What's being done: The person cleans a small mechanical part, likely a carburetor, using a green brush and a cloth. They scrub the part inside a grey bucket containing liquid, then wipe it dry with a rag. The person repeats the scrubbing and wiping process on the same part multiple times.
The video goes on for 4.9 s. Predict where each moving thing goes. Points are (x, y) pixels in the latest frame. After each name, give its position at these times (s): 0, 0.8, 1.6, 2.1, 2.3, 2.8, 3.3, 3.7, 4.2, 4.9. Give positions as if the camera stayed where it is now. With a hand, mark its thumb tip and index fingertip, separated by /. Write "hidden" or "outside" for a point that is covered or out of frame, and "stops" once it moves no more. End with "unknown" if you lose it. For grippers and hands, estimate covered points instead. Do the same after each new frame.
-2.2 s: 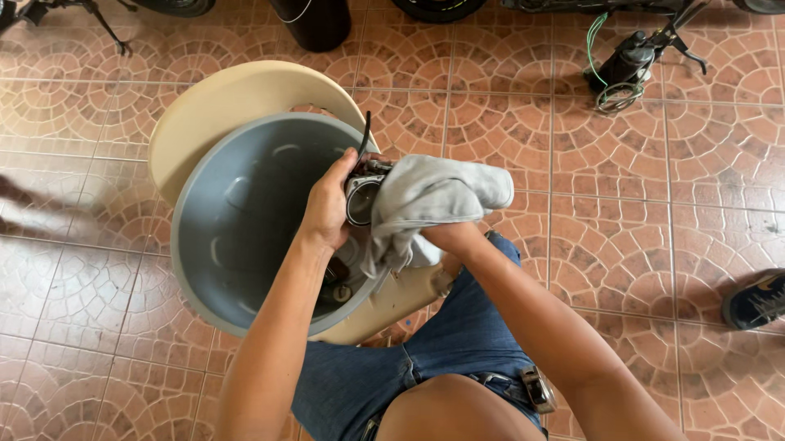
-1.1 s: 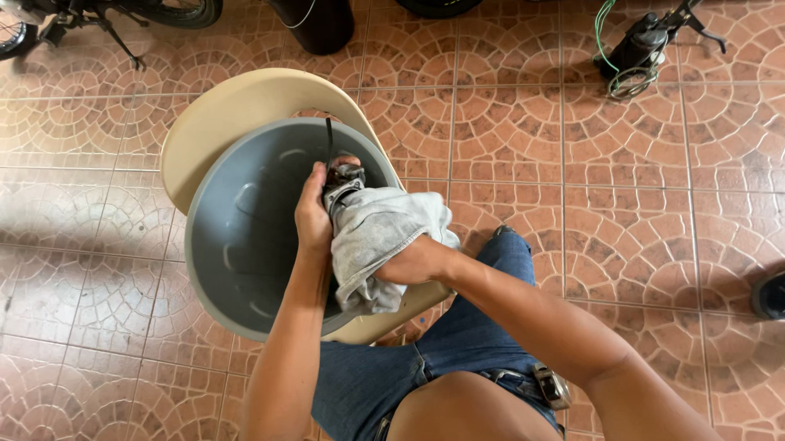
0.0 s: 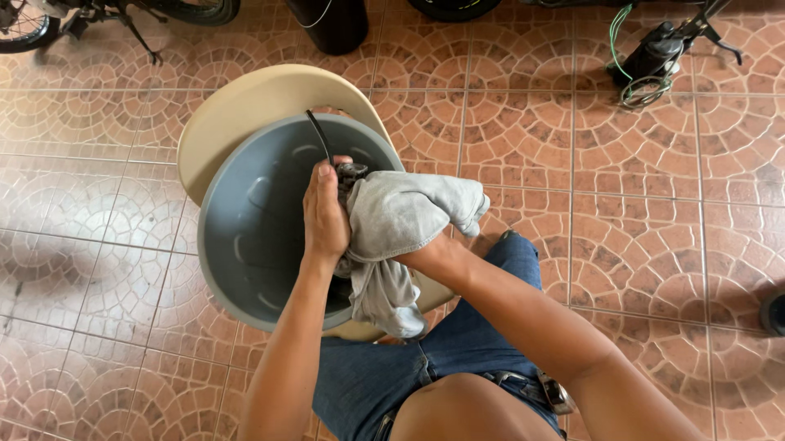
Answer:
metal carburetor with black hose: (348, 184) (345, 184) (349, 197) (363, 182) (383, 185) (382, 184) (398, 175) (397, 185) (458, 167) (419, 180)
grey cloth rag: (402, 227) (399, 218) (400, 219) (414, 213) (426, 211) (435, 204) (434, 192) (438, 214) (473, 189) (460, 195)
left hand: (323, 166)/(349, 161) (314, 169)/(348, 158) (314, 181)/(347, 170) (372, 197)/(362, 154) (398, 197)/(387, 156) (346, 153)/(384, 160) (385, 154)/(396, 159) (377, 154)/(399, 155) (412, 209)/(410, 177) (424, 153)/(413, 164)
right hand: (365, 216)/(361, 204) (371, 206)/(367, 190) (366, 215)/(366, 209) (383, 197)/(384, 176) (404, 189)/(400, 171) (408, 189)/(411, 183) (420, 182)/(416, 169) (440, 180)/(425, 167) (477, 183)/(467, 138) (459, 198)/(453, 178)

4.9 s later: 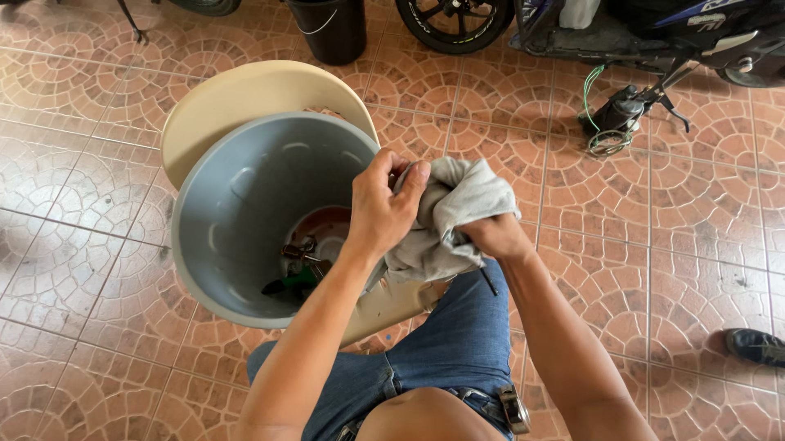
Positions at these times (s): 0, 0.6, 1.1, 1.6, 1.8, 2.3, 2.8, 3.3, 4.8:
metal carburetor with black hose: (415, 190) (451, 188) (422, 198) (409, 189) (399, 184) (410, 185) (409, 207) (403, 210) (400, 225)
grey cloth rag: (451, 211) (455, 219) (480, 210) (474, 213) (509, 214) (448, 213) (466, 206) (449, 207) (463, 230)
left hand: (425, 164)/(412, 173) (409, 220)/(392, 201) (428, 210)/(413, 174) (418, 201)/(407, 167) (388, 182)/(403, 161) (419, 190)/(412, 161) (419, 186)/(412, 175) (412, 187)/(410, 184) (421, 241)/(398, 200)
right hand: (449, 214)/(446, 193) (483, 190)/(468, 175) (457, 210)/(457, 211) (443, 209)/(442, 209) (495, 191)/(492, 182) (433, 206)/(432, 189) (435, 226)/(439, 193) (423, 217)/(421, 204) (418, 234)/(412, 210)

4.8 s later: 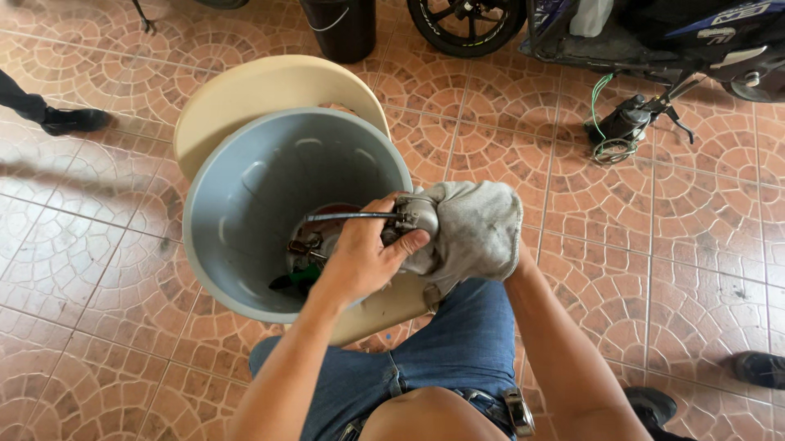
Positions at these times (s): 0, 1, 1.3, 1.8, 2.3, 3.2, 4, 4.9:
metal carburetor with black hose: (411, 220) (403, 220) (407, 227) (395, 229) (416, 245) (398, 230) (399, 232) (388, 235)
grey cloth rag: (472, 229) (469, 235) (465, 238) (485, 244) (462, 225) (525, 213) (442, 225) (461, 245)
left hand: (432, 237)/(409, 196) (437, 252)/(396, 181) (438, 269)/(402, 191) (426, 264)/(414, 202) (426, 273)/(410, 212) (420, 259)/(410, 192) (397, 257)/(398, 175) (391, 257)/(401, 205)
right hand: (428, 231)/(422, 207) (425, 256)/(431, 229) (430, 266)/(431, 228) (470, 233)/(475, 202) (452, 234)/(440, 198) (517, 191)/(515, 160) (406, 232)/(402, 207) (433, 273)/(432, 242)

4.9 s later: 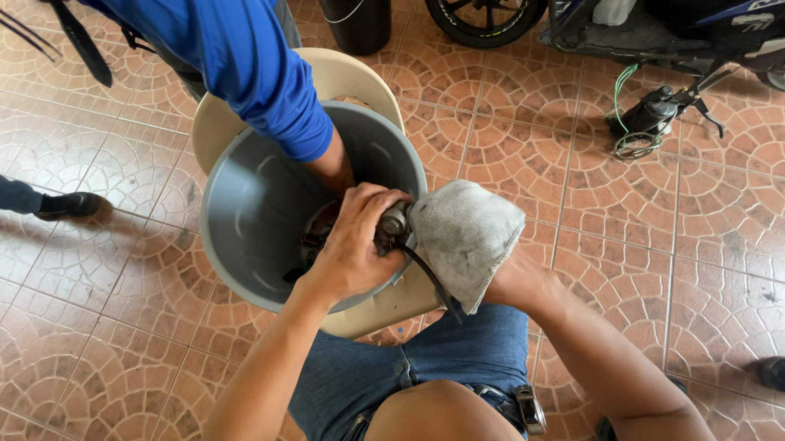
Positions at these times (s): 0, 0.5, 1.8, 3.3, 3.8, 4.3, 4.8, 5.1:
metal carburetor with black hose: (392, 227) (416, 213) (386, 236) (390, 222) (403, 215) (394, 216) (406, 221) (421, 225)
grey cloth rag: (466, 236) (515, 236) (465, 260) (440, 214) (455, 238) (450, 239) stops
left hand: (396, 249)/(406, 196) (423, 239)/(429, 186) (402, 253)/(391, 192) (404, 241)/(385, 183) (431, 253)/(394, 217) (412, 238)/(374, 184) (424, 242)/(385, 185) (434, 269)/(411, 182)
right hand: (438, 265)/(437, 233) (490, 251)/(481, 209) (413, 267)/(411, 235) (415, 203)/(417, 189) (402, 249)/(401, 193) (401, 255)/(394, 209) (420, 217)/(420, 202) (448, 217)/(429, 207)

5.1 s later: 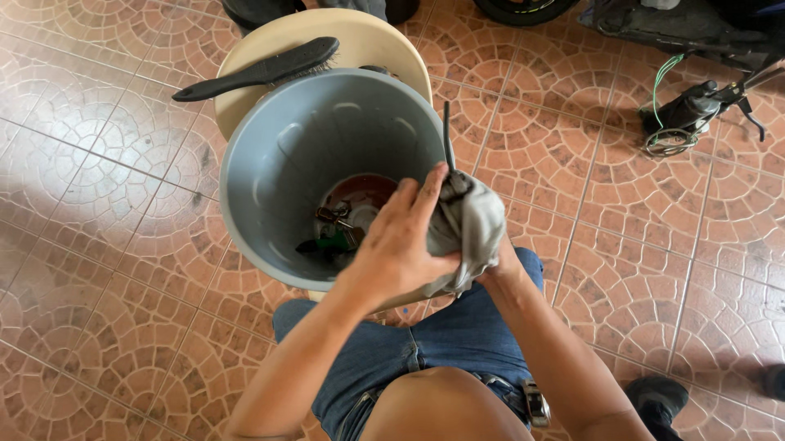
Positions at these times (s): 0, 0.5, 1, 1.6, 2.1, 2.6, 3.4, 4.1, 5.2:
metal carburetor with black hose: (445, 211) (439, 218) (434, 218) (419, 216) (401, 227) (424, 222) (420, 216) (430, 206) (408, 209)
grey cloth rag: (473, 230) (469, 229) (457, 219) (459, 212) (435, 208) (450, 211) (483, 215) (477, 237) (448, 229)
left hand: (457, 257)/(441, 165) (462, 251)/(441, 164) (451, 240)/(430, 172) (435, 247)/(418, 172) (411, 262)/(405, 192) (435, 251)/(429, 183) (439, 251)/(435, 171) (448, 238)/(428, 165) (401, 235)/(414, 181)
right hand: (473, 203)/(453, 191) (463, 201)/(443, 186) (441, 211)/(438, 191) (451, 207)/(451, 192) (414, 221)/(412, 196) (450, 188)/(446, 178) (444, 207)/(448, 177) (498, 219)/(485, 201) (424, 264)/(415, 243)

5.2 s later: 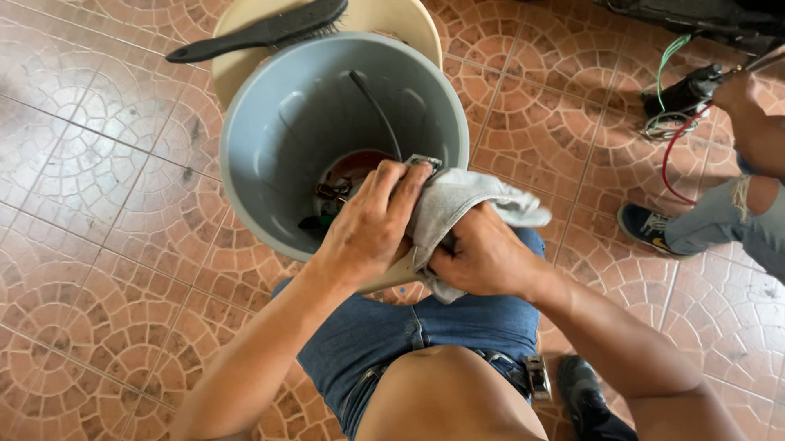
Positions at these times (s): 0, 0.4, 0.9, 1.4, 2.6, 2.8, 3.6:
metal carburetor with black hose: (415, 190) (412, 201) (423, 207) (533, 394) hidden hidden (434, 234)
grey cloth rag: (456, 211) (468, 223) (465, 243) (502, 319) (502, 343) (504, 341) (476, 235)
left hand: (406, 217)/(422, 160) (440, 231)/(396, 170) (452, 240)/(406, 177) (490, 385)/(415, 302) (471, 352)/(430, 304) (463, 335)/(429, 295) (417, 263)/(409, 244)
right hand: (431, 246)/(421, 225) (473, 203)/(456, 177) (463, 215)/(436, 175) (528, 236)/(525, 172) (643, 145)/(645, 111) (547, 226)/(545, 197) (464, 245)/(459, 202)

